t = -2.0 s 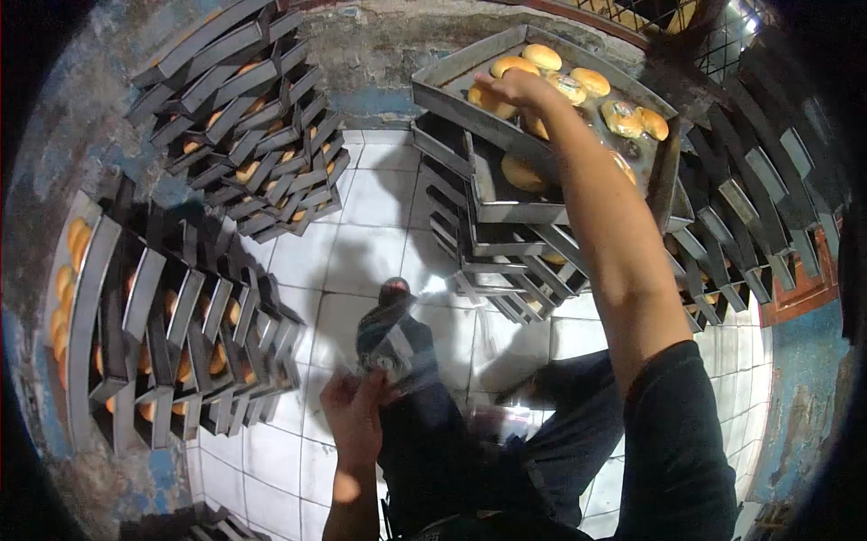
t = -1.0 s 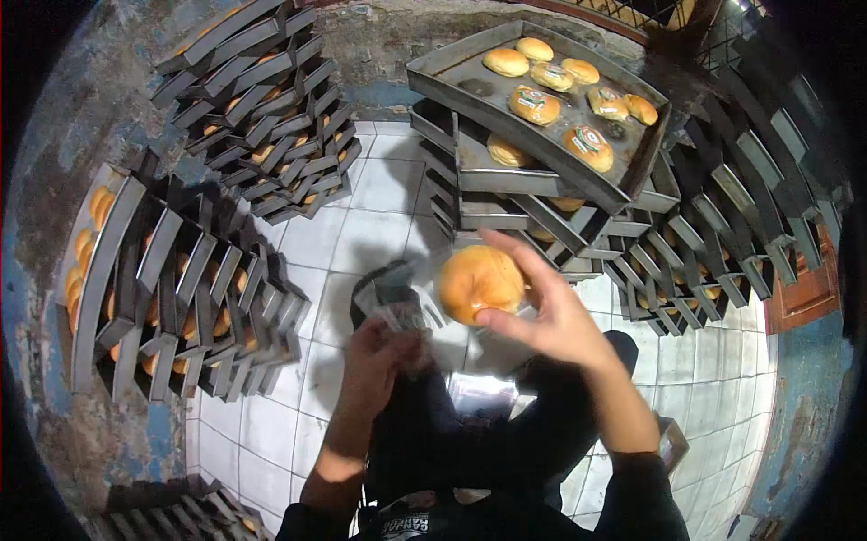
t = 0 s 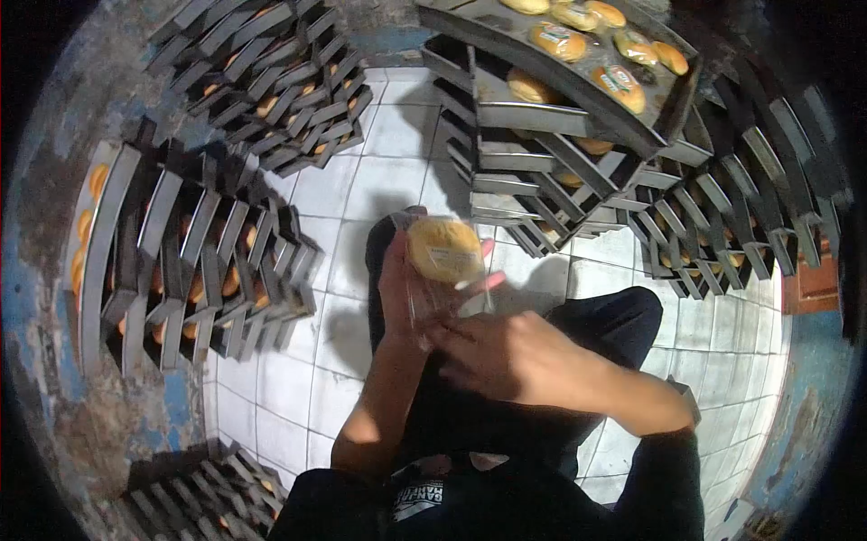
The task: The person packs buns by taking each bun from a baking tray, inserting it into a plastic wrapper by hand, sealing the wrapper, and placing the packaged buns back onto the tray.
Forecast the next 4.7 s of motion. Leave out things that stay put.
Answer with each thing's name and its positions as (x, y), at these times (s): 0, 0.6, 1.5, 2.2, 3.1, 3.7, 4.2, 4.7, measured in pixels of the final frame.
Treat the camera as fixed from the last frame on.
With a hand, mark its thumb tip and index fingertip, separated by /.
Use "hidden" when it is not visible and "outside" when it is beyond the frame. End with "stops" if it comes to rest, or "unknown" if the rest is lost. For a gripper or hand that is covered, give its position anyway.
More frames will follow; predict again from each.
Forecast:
round golden bun: (443, 249) (382, 231) (430, 295) (432, 322) outside hidden hidden (488, 10)
clear printed plastic wrapper: (443, 264) (387, 245) (431, 290) (434, 323) outside hidden hidden (487, 7)
clear printed plastic wrapper: hidden hidden hidden hidden hidden hidden (512, 312) (502, 258)
left hand: (395, 235)/(445, 214) (327, 228)/(375, 196) (390, 292)/(386, 288) (397, 344)/(394, 352) (370, 319)/(372, 309) (347, 300)/(350, 293) (473, 328)/(449, 288) (446, 276)/(449, 281)
right hand: (460, 362)/(444, 334) (475, 440)/(446, 422) (450, 274)/(448, 266) (469, 326)/(474, 326) outside (507, 362)/(525, 352) (540, 314)/(547, 316) (579, 224)/(609, 217)

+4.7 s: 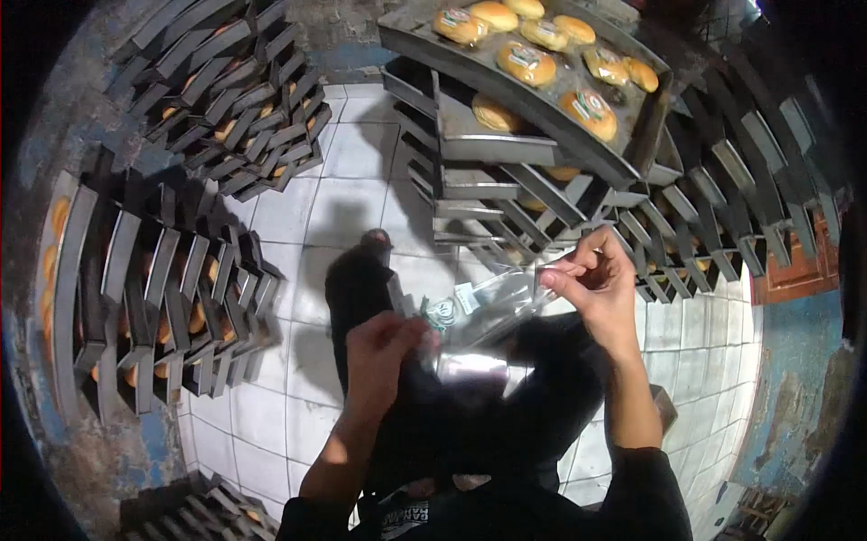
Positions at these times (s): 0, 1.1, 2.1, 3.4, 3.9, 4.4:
round golden bun: (493, 16) outside (490, 359) (397, 291) (373, 316) (397, 325)
clear printed plastic wrapper: (471, 306) (410, 300) (455, 387) (399, 301) (374, 313) (397, 319)
left hand: (415, 323)/(418, 327) (378, 300)/(378, 298) (463, 418)/(479, 357) (338, 287)/(396, 259) (353, 342)/(339, 311) (356, 334)/(348, 326)
right hand: (551, 271)/(581, 262) outside (509, 398)/(509, 337) (432, 443)/(409, 421) (404, 343)/(401, 326) (412, 322)/(413, 312)

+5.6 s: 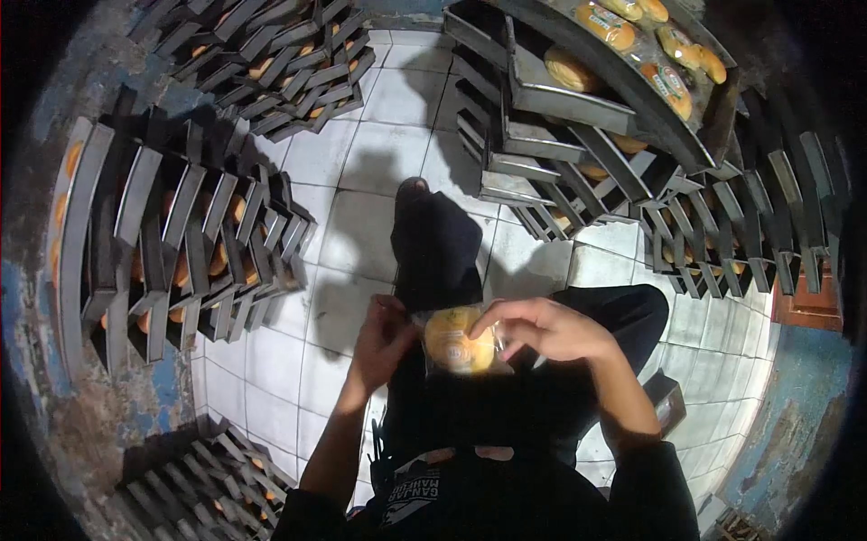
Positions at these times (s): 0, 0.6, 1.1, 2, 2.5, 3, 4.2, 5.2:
round golden bun: (459, 339) outside stops
round golden bun: (711, 64) (711, 64) (711, 64) (711, 64) (714, 61) (706, 69) (718, 187) (530, 369)
clear printed plastic wrapper: (459, 339) outside stops
clear printed plastic wrapper: hidden hidden hidden (566, 280) (514, 236) (504, 234) (526, 250) (541, 392)
left hand: (417, 328)/(400, 311) (419, 319)/(398, 303) (420, 298)/(411, 289) (506, 296)/(511, 303) (461, 264)/(460, 263) (451, 247)/(452, 251) (476, 270)/(480, 257) (529, 399)/(539, 359)
right hand: (502, 338)/(476, 335) outside (539, 346)/(553, 341) (633, 267)/(664, 272) (720, 38)/(726, 49) (699, 52)/(706, 54) (760, 201)/(737, 139) (573, 432)/(555, 371)

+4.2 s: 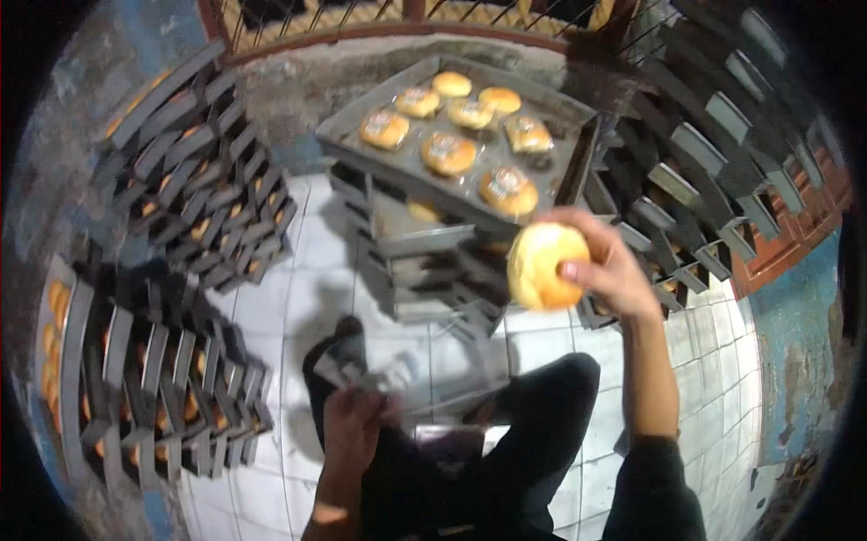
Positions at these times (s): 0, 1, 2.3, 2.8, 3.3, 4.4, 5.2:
round golden bun: (547, 265) (439, 458) (324, 385) (367, 414) (363, 414) (519, 272) hidden
clear printed plastic wrapper: (406, 372) (443, 462) (326, 391) (364, 408) (366, 413) (518, 271) hidden
left hand: (370, 395)/(373, 385) (431, 480)/(441, 450) (271, 401)/(309, 368) (330, 430)/(322, 416) (331, 449)/(326, 455) (363, 446)/(344, 439) (342, 434)/(335, 435)
right hand: (559, 271)/(540, 221) (465, 496)/(434, 455) (375, 437)/(365, 423) (377, 408)/(375, 402) (405, 428)/(407, 422) (526, 313)/(552, 268) (467, 438)/(482, 423)

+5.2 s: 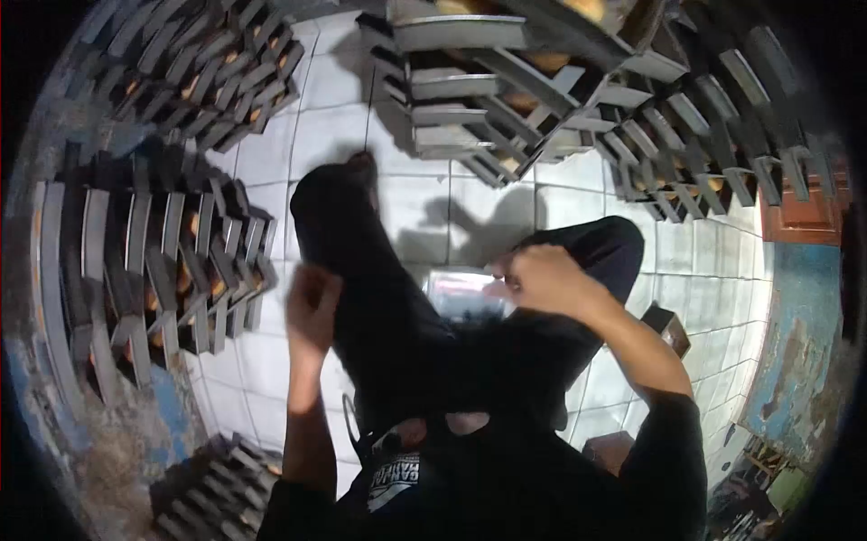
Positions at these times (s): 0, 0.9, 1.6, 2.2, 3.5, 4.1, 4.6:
round golden bun: outside outside outside outside (458, 287) (449, 313) (426, 203)
clear printed plastic wrapper: hidden (473, 247) (390, 194) (385, 187) (417, 313) (451, 323) (418, 223)
left hand: (337, 280)/(328, 281) (426, 263)/(439, 266) (352, 217)/(353, 223) (350, 208)/(333, 221) (404, 356)/(436, 271) (442, 362)/(463, 310) (354, 211)/(410, 192)
right hand: (494, 291)/(513, 274) (546, 226)/(584, 224) outside outside (490, 324)/(476, 243) (504, 362)/(470, 291) (446, 286)/(450, 278)

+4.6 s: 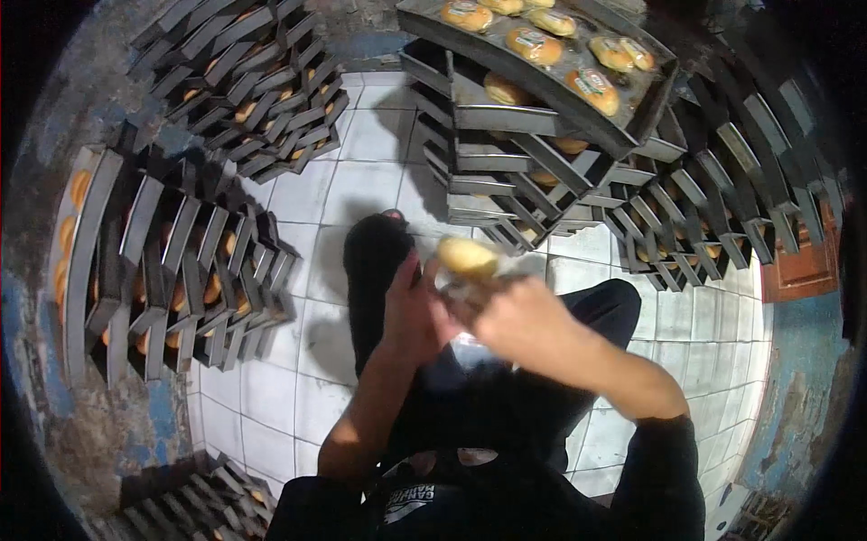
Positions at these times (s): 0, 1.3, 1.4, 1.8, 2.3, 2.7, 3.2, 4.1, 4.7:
round golden bun: (467, 258) (409, 291) (409, 292) (416, 332) (418, 315) (423, 340) outside hidden hidden
clear printed plastic wrapper: (463, 272) (402, 284) (403, 285) (418, 326) (419, 315) (423, 340) outside hidden hidden
clear printed plastic wrapper: hidden hidden hidden hidden hidden hidden hidden (482, 347) (494, 283)
left hand: (411, 256)/(456, 247) (372, 306)/(364, 281) (377, 298)/(370, 275) (368, 307)/(366, 312) (390, 340)/(386, 350) (391, 339)/(377, 324) (397, 332)/(376, 314) (411, 304)/(402, 293) (453, 299)/(465, 304)
right hand: (482, 323)/(485, 317) (432, 277)/(431, 268) (432, 276)/(428, 265) (457, 282)/(453, 278) (462, 322)/(464, 319) (460, 329)/(443, 321) outside (487, 374)/(493, 375) (544, 267)/(571, 270)

